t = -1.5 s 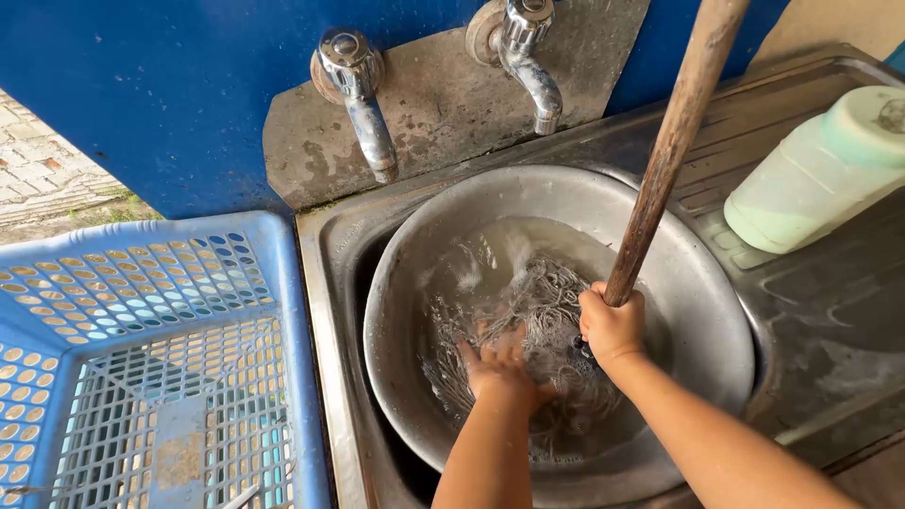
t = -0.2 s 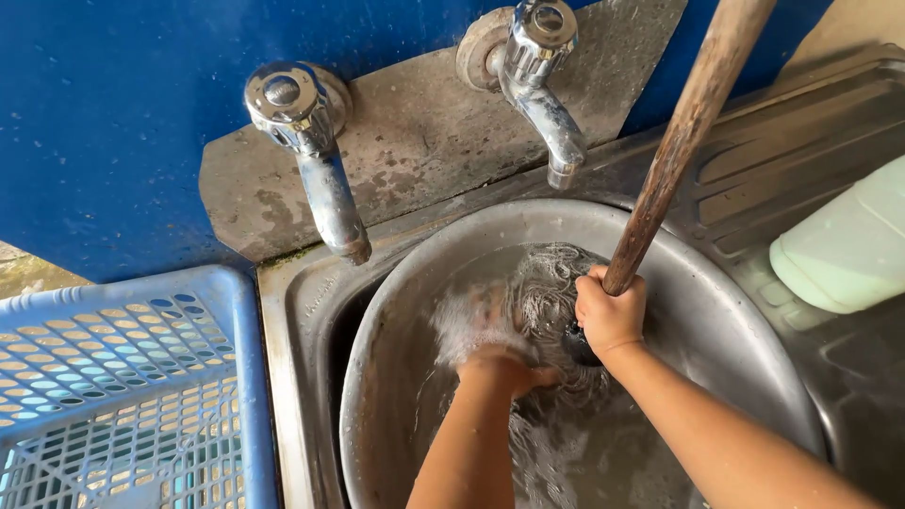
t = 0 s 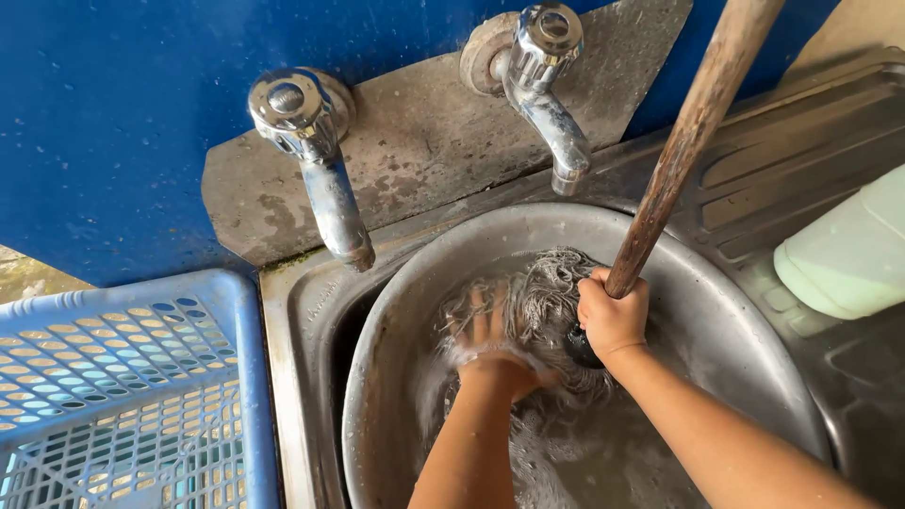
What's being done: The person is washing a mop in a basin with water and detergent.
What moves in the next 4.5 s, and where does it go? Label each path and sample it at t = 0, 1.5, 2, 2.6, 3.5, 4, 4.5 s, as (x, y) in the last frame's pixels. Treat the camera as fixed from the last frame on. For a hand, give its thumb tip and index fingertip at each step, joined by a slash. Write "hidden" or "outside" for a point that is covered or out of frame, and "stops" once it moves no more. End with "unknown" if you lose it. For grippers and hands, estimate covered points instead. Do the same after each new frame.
string mop with wooden handle: (635, 247) (633, 299) (619, 295) (611, 249) (627, 277) (684, 288) (767, 263)
left hand: (567, 377)/(517, 308) (562, 462)/(510, 372) (561, 450)/(508, 361) (566, 387)/(514, 362) (544, 403)/(510, 347) (608, 434)/(592, 378) outside/(560, 369)
right hand: (584, 283)/(594, 306) (582, 357)/(598, 384) (575, 343)/(591, 367) (565, 289)/(580, 311) (570, 321)/(581, 345) (605, 338)/(629, 378) (668, 309)/(729, 378)

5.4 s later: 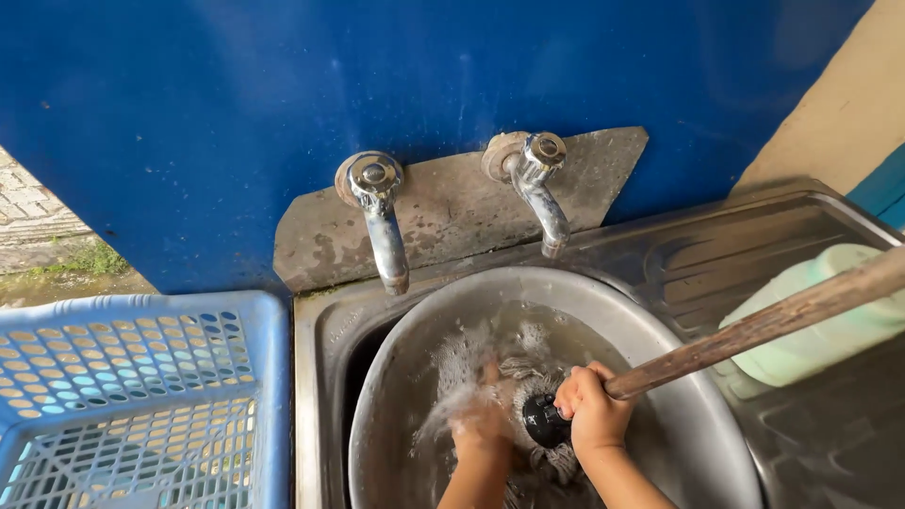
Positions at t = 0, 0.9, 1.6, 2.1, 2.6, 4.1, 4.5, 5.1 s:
string mop with wooden handle: (643, 378) (704, 348) outside (820, 375) (854, 459) (765, 415) (765, 404) (745, 371)
left hand: (509, 388)/(489, 356) (444, 417)/(432, 435) (438, 422)/(483, 349) (464, 313)/(501, 293) (650, 356)/(626, 332) (637, 369)/(628, 358) (625, 331)/(608, 314) (692, 337)/(649, 327)
right hand: (576, 369)/(590, 396) (627, 339)/(647, 381) (902, 298)/(890, 370) outside (795, 476)/outside (685, 419)/(711, 468) (703, 394)/(717, 437) (678, 378)/(637, 281)

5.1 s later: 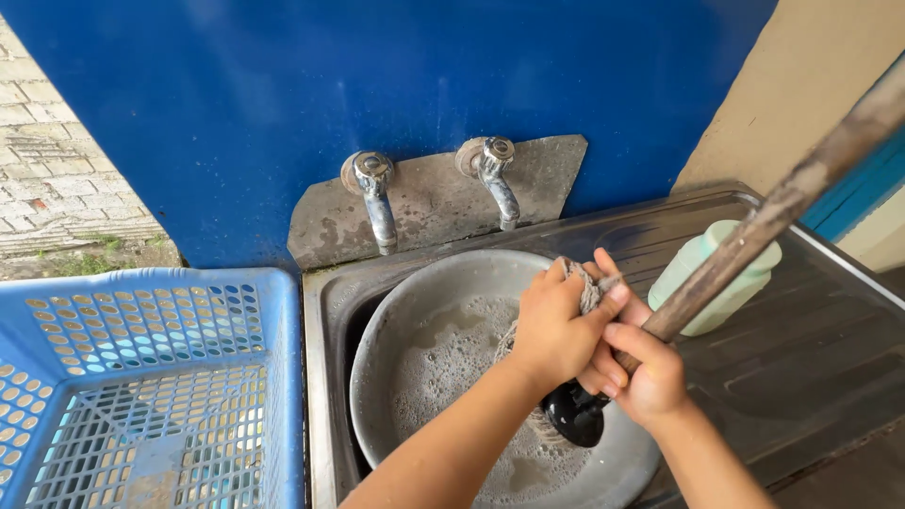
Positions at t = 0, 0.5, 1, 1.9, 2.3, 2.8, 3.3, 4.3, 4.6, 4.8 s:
string mop with wooden handle: (665, 322) (663, 317) (672, 293) (688, 295) (697, 275) (713, 273) (709, 269) (702, 244) (695, 257) (694, 263)
round metal basin: (498, 385) (498, 385) (498, 385) (498, 385) (526, 384) (525, 401) (531, 417) (526, 369) (457, 416) (479, 377)
left hand: (625, 296)/(601, 295) (603, 259)/(585, 289) (643, 269)/(637, 271) (467, 308)/(440, 294) (387, 372)/(370, 357) (382, 341)/(385, 336) (410, 311)/(413, 316) (526, 197)/(500, 200) (392, 212)/(391, 235) (350, 307)/(353, 311)
right hand: (617, 328)/(593, 261) (603, 337)/(564, 287) (614, 309)/(605, 299) (631, 303)/(625, 294) (646, 279)/(639, 275) (657, 278)/(650, 270) (645, 280)/(641, 277) (633, 272)/(623, 263) (632, 273)/(629, 268) (632, 275)/(630, 272)

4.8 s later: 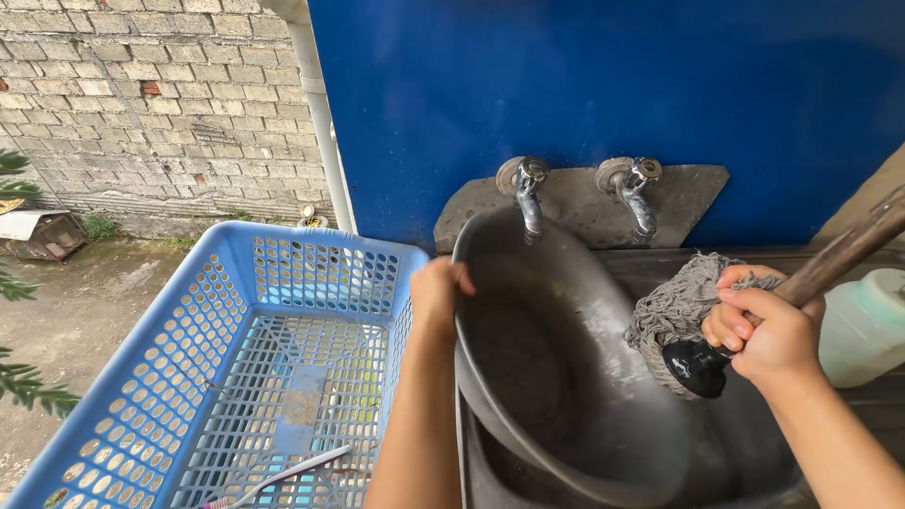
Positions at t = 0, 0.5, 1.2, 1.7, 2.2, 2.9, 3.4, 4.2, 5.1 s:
string mop with wooden handle: (800, 287) (776, 306) (736, 331) (715, 363) (733, 334) (709, 319) (698, 321) stops
round metal basin: (568, 356) (609, 362) (609, 384) (608, 372) stops
pale green detergent jar: (860, 335) (860, 335) (860, 335) (860, 335) (860, 335) (860, 335) (860, 335) (825, 335) (813, 338)
chrome tap knob: (645, 170) (645, 170) (645, 170) (645, 170) (627, 167) (625, 169) (624, 171) (616, 178) (615, 176)
left hand: (465, 280)/(466, 284) (490, 340)/(497, 320) (473, 364)/(471, 362) (584, 220)/(561, 178) (611, 207)/(624, 163) (626, 187)/(618, 169) (615, 194)/(618, 195) (577, 260)/(575, 257) (632, 186)/(631, 172)
right hand: (731, 291)/(729, 288) (709, 314)/(707, 310) (681, 342)/(673, 340) (660, 378)/(651, 361) (678, 358)/(679, 360) (660, 372)/(663, 376) (649, 396)/(646, 350) (808, 319)/(872, 279) (808, 311)/(869, 285)

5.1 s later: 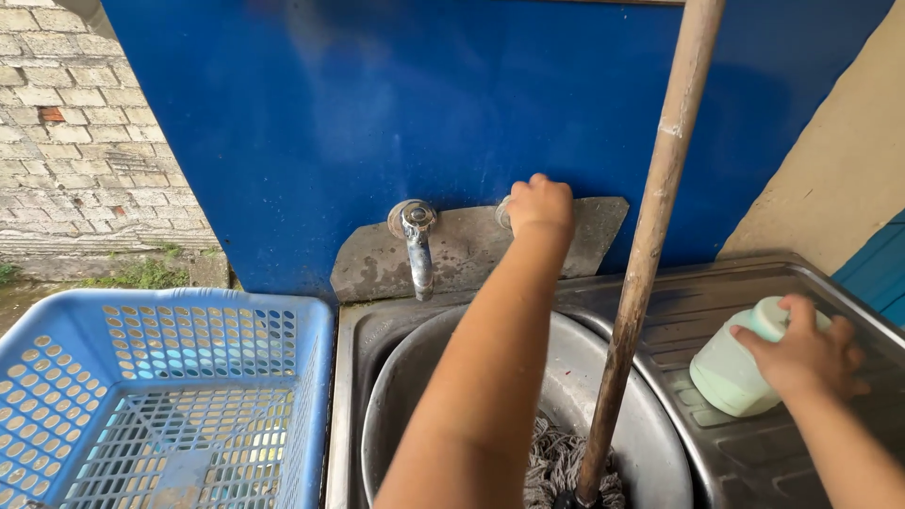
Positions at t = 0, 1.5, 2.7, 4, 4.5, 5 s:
pale green detergent jar: (742, 363) (760, 418) (449, 374) (426, 309) (393, 332) (437, 384)
mint green jar lid: (792, 320) (857, 366) (472, 341) (470, 388) (486, 371) (506, 326)
chrome tap knob: (417, 216) (439, 218) (401, 218) stops
left hand: (556, 216)/(555, 201) (465, 202)/(440, 226) (425, 436)/(421, 305) (411, 340)/(462, 321) (360, 395)/(351, 284) (409, 457)/(384, 327)
right hand: (736, 333)/(788, 304) (803, 417)/(827, 323) (453, 360)/(471, 299) (501, 346)/(454, 330) (533, 342)/(469, 331) (548, 300)/(509, 271)

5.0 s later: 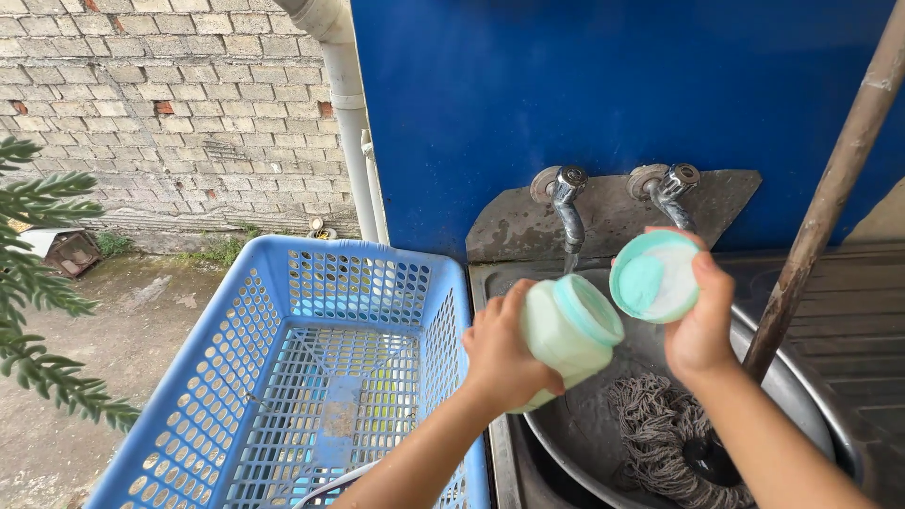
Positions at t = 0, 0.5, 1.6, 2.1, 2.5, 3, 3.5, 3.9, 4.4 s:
pale green detergent jar: (559, 339) (592, 351) (570, 354) (496, 321) (525, 334) (586, 354) (595, 350) (682, 337) (897, 353)
mint green jar lid: (658, 277) (649, 277) (651, 267) (642, 259) (645, 270) (624, 317) (633, 318) (732, 273) outside
left hand: (554, 391)/(525, 281) (596, 401)/(563, 288) (580, 401)/(538, 297) (522, 352)/(451, 280) (540, 369)/(476, 285) (581, 389)/(566, 292) (616, 392)/(578, 299) (698, 370)/(661, 280) (862, 343)/(825, 274)
right hand: (707, 252)/(652, 232) (661, 272)/(620, 227) (675, 244)/(631, 217) (654, 239)/(646, 218) (633, 262)/(631, 232) (631, 333)/(597, 274) (619, 330)/(605, 290) (732, 319)/(707, 235) outside

